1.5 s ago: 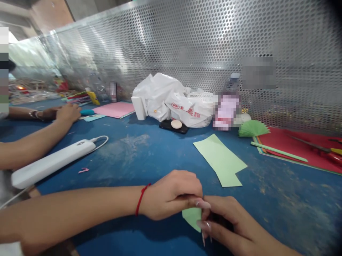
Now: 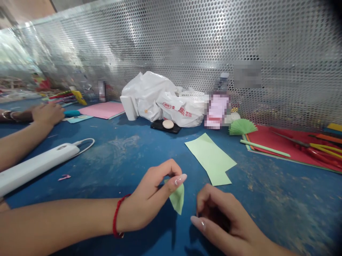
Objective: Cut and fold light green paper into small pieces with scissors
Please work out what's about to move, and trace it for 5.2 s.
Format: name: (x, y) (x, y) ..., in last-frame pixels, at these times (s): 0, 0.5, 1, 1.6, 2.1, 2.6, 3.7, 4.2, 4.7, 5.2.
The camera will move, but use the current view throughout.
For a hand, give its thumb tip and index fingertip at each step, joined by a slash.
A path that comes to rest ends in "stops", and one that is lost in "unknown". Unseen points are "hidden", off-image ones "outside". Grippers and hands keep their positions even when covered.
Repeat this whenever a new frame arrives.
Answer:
small light green paper piece: (177, 198) (173, 227) (175, 228) (175, 229) (184, 217) (189, 225) (188, 219) (193, 191) (196, 196) (196, 188)
left hand: (183, 175)/(180, 186) (195, 205)/(204, 194) (197, 200)/(203, 193) (196, 205)/(202, 198) (194, 213)/(189, 205) (192, 211)/(184, 219) (192, 203)/(182, 213) (198, 198)/(188, 207) (198, 205)/(187, 214) (190, 183)/(178, 194)
right hand: (194, 218)/(203, 225) (198, 221)/(192, 229) (196, 231)/(184, 231) (192, 229)/(184, 232) (200, 219)/(192, 227) (198, 214)/(195, 225) (199, 207)/(199, 226) (198, 193)/(209, 210) (201, 192)/(197, 178) (205, 179)/(203, 169)

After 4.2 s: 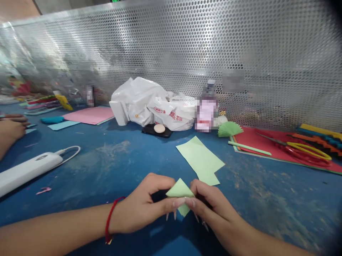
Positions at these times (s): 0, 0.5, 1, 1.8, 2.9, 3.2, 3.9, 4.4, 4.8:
small light green paper piece: (181, 193) (184, 199) (185, 191) (188, 193) (189, 193) (183, 195) (181, 191) (176, 190) (169, 173)
light green paper scrap: hidden hidden hidden hidden hidden (194, 193) (204, 178) (206, 177) (209, 179)
left hand: (185, 200)/(177, 210) (186, 207)/(176, 217) (179, 186)/(167, 197) (185, 203)/(187, 180) (183, 203)/(189, 182) (183, 203)/(190, 182) (183, 206)/(188, 175) (178, 194)/(188, 188) (178, 183)/(179, 169)
right hand: (185, 195)/(196, 211) (189, 194)/(185, 181) (194, 181)/(191, 171) (197, 179)/(188, 162) (199, 186)/(191, 170) (200, 188)/(191, 173) (204, 168)/(205, 153) (201, 175)/(199, 165) (254, 139)/(253, 131)

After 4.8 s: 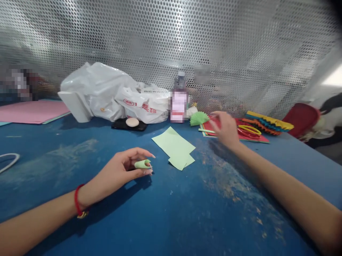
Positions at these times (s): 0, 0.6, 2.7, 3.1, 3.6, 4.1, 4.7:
small light green paper piece: (142, 164) (141, 165) (111, 155) (114, 158) stops
red and yellow scissors: (245, 132) (237, 131) hidden (158, 187) stops
left hand: (152, 171)/(152, 159) (153, 173)/(150, 165) (128, 164)/(131, 170) (132, 165)/(137, 167) (131, 167)/(138, 168) (132, 167)/(140, 168) (129, 168)/(137, 169)
right hand: (213, 126)/(213, 119) (245, 132)/(245, 133) unknown

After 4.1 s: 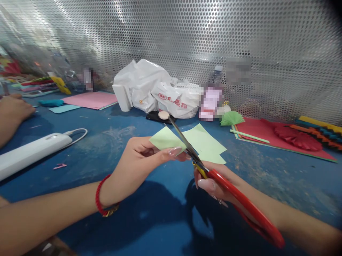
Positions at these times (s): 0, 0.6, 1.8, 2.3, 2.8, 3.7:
small light green paper piece: (167, 140) (167, 141) (166, 139) (169, 142) (177, 146) (185, 159)
red and yellow scissors: (210, 175) (210, 175) (206, 172) (208, 169) (240, 141) (255, 146)
left hand: (180, 151)/(188, 154) (178, 152)/(187, 154) (178, 150)/(184, 150) (181, 152)/(186, 155) (184, 146)/(188, 156) (183, 151)/(185, 159)
right hand: (196, 181)/(204, 188) (194, 180)/(204, 188) (190, 183)/(201, 186) (192, 180)/(210, 183) (229, 139)/(233, 143) (195, 182)/(188, 162)

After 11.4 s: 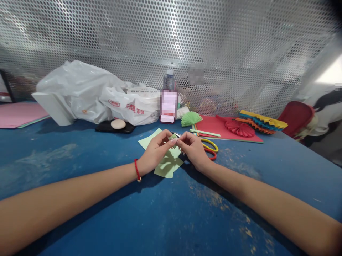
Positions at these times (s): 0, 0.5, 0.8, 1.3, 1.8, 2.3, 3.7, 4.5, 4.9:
small light green paper piece: (174, 140) (174, 144) (173, 148) (175, 145) (174, 145) (174, 148) (176, 144) (173, 142) (173, 143)
right hand: (173, 139)/(180, 144) (172, 142)/(179, 145) (171, 142)/(176, 146) (173, 140)/(179, 143) (170, 145)/(177, 145) (175, 135)/(180, 146) (177, 132)/(182, 143) (174, 136)/(177, 144) (173, 137)/(174, 142)

